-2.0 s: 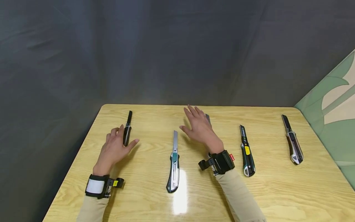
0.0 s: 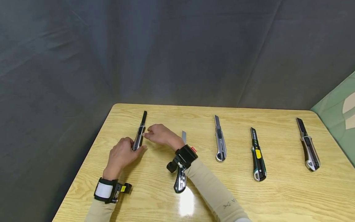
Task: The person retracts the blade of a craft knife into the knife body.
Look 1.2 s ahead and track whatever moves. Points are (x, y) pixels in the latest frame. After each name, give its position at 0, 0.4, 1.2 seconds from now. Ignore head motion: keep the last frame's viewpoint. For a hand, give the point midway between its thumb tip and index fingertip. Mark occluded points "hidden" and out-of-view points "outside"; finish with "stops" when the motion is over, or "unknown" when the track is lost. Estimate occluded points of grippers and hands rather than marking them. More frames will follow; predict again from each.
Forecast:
silver and dark brown craft knife with black blade: (140, 134) (141, 134) (148, 130)
left hand: (142, 147) (142, 147) (148, 141)
right hand: (150, 136) (151, 136) (157, 124)

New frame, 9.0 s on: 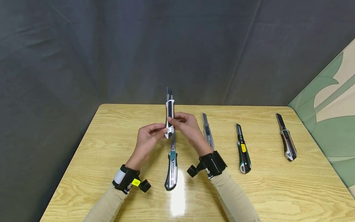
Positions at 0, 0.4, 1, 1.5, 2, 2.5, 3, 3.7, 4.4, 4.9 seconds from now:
silver and dark brown craft knife with black blade: (170, 116) (170, 117) (169, 118) (168, 118) (168, 118) (167, 119) (163, 120) (158, 122) (151, 129) (147, 134)
left hand: (170, 128) (170, 129) (170, 129) (169, 130) (169, 130) (169, 131) (163, 131) (158, 133) (150, 138) (146, 142)
right hand: (172, 119) (173, 120) (172, 122) (171, 124) (170, 126) (170, 126) (166, 124) (166, 118) (158, 127) (154, 132)

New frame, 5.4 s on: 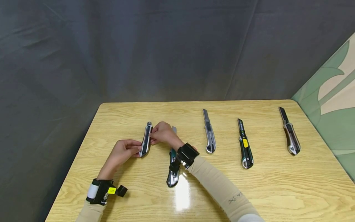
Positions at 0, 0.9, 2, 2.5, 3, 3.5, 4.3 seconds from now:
silver craft knife with teal slider: (173, 164) (173, 164) (173, 164) (174, 161) (173, 151) (172, 142) (175, 121)
left hand: (146, 146) (143, 147) (170, 161) (176, 168) (175, 162) (174, 154) (178, 134)
right hand: (154, 136) (161, 132) (184, 129) (181, 138) (179, 136) (178, 129) (181, 108)

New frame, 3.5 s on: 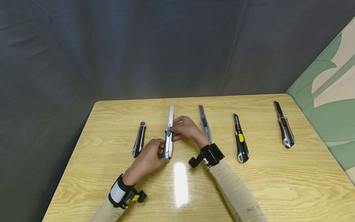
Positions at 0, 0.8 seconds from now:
silver craft knife with teal slider: (168, 139) (171, 118)
left hand: (171, 151) (175, 131)
right hand: (174, 126) (176, 105)

